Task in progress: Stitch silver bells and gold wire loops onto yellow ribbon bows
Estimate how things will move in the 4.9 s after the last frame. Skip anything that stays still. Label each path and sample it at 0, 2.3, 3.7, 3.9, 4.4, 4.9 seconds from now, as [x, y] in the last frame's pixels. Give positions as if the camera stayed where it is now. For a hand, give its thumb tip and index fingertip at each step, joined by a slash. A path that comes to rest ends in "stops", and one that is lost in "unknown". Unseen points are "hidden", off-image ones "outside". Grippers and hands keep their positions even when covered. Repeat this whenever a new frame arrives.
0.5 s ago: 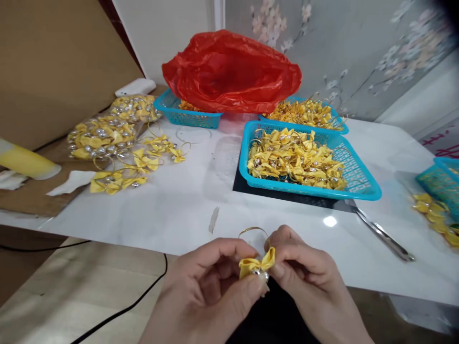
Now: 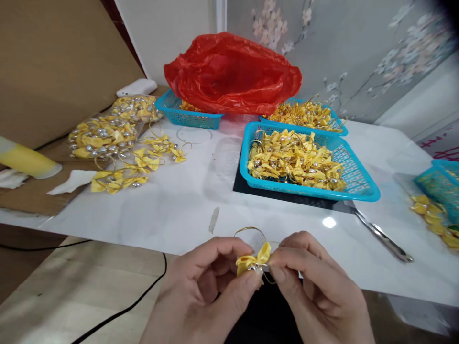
yellow ribbon bow with silver bell and gold loop: [254, 261] [266, 271] [270, 254] [273, 257] [263, 258] [260, 259]
needle with thin yellow thread: [268, 275] hidden hidden [316, 290] [302, 298] [293, 294]
left hand: [268, 272]/[258, 260] [254, 234]/[253, 271] [263, 252]/[257, 221] [270, 253]/[258, 226] [274, 265]/[252, 229] [276, 277]/[258, 234]

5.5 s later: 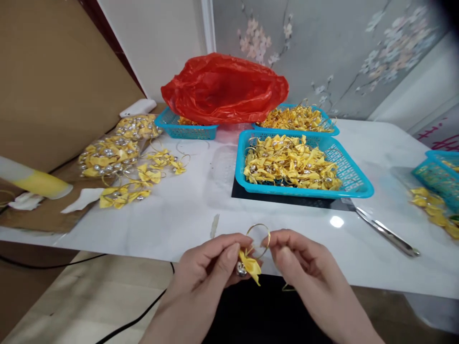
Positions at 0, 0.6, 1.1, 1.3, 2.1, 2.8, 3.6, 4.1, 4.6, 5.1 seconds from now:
yellow ribbon bow with silver bell and gold loop: [248, 265] [253, 259] [244, 259] [245, 259] [258, 243] [261, 248] [256, 245] [259, 237] [247, 236] [253, 243]
needle with thin yellow thread: [286, 288] [275, 299] [267, 298] [269, 295] hidden hidden hidden [287, 273] [268, 246] [262, 240]
left hand: [244, 243]/[253, 244] [255, 281]/[248, 237] [242, 262]/[240, 242] [243, 275]/[236, 234] [223, 267]/[235, 260] [257, 247]/[260, 246] [249, 254]/[252, 232] [251, 242]/[264, 236] [249, 239]/[258, 230] [250, 246]/[258, 237]
right hand: [272, 245]/[263, 250] [259, 252]/[269, 286] [252, 251]/[268, 289] [254, 248]/[263, 284] [267, 244]/[272, 278] [263, 267]/[255, 276] [267, 238]/[268, 258] [271, 231]/[263, 238] [266, 250]/[272, 280] [270, 248]/[259, 261]

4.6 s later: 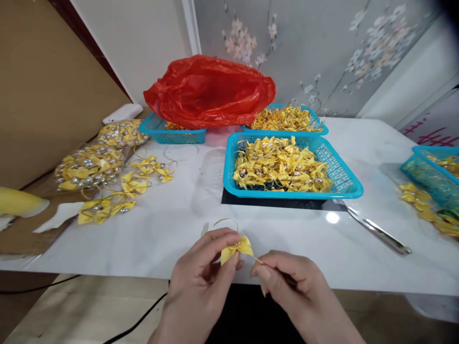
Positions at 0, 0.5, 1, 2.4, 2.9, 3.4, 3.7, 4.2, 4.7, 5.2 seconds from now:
yellow ribbon bow with silver bell and gold loop: [236, 249] [241, 257] [246, 249] [244, 244] [242, 235] [242, 235] [241, 240] [239, 247] [238, 251] [238, 254]
needle with thin yellow thread: [257, 260] [251, 253] [245, 259] [243, 253] [242, 241] hidden hidden hidden hidden hidden
left hand: [238, 252]/[247, 243] [238, 261]/[246, 250] [240, 257]/[254, 267] [234, 244]/[245, 253] [235, 246]/[242, 256] [231, 246]/[239, 252] [230, 237]/[239, 245] [229, 241]/[238, 250] [228, 242]/[240, 248] [231, 247]/[242, 256]
right hand: [255, 265]/[262, 297] [259, 263]/[248, 278] [253, 276]/[241, 285] [260, 255]/[248, 264] [261, 245]/[243, 246] [260, 240]/[245, 238] [258, 240]/[244, 242] [257, 242]/[242, 246] [251, 243]/[235, 236] [253, 247]/[233, 241]

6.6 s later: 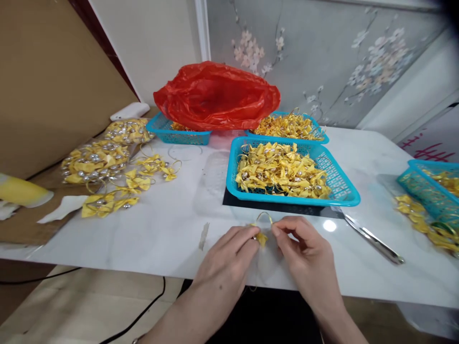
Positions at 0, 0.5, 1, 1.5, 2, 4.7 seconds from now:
yellow ribbon bow with silver bell and gold loop: [259, 237] [260, 236] [268, 243] [297, 253] [288, 250] [238, 223]
needle with thin yellow thread: hidden [263, 232] [291, 228] [319, 238] [307, 242] hidden
left hand: [248, 249]/[267, 254] [246, 250]/[266, 253] [245, 245]/[259, 253] [231, 232]/[226, 236] [229, 240]/[217, 268] [238, 230]/[238, 223]
right hand: [277, 229]/[272, 233] [276, 229]/[271, 234] [301, 215]/[302, 227] [327, 223]/[327, 230] [315, 228]/[313, 238] [437, 265]/[426, 254]

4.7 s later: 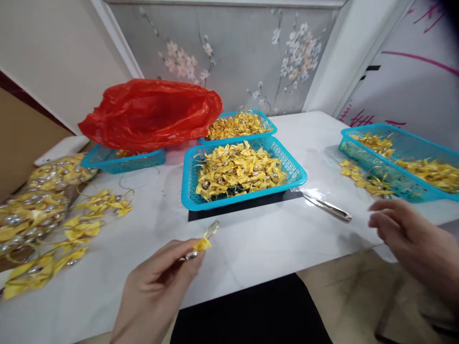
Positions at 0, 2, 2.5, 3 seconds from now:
yellow ribbon bow with silver bell and gold loop: [200, 247] [212, 264] [212, 257] [215, 258]
metal thread snips: [327, 206] [250, 288] [233, 279] [231, 275]
left hand: [201, 254]/[200, 246] [204, 269]/[217, 266] [205, 268]/[213, 261] [210, 269]/[217, 266]
right hand: [376, 219]/[369, 211] [250, 288]/[238, 295] [234, 269]/[236, 309] [232, 267]/[238, 306]

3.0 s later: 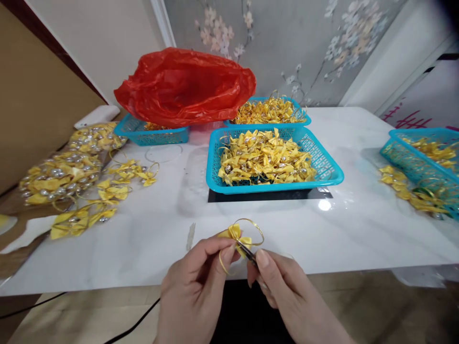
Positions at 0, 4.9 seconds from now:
left hand: [230, 247]/[237, 246] [20, 256]/[14, 252]

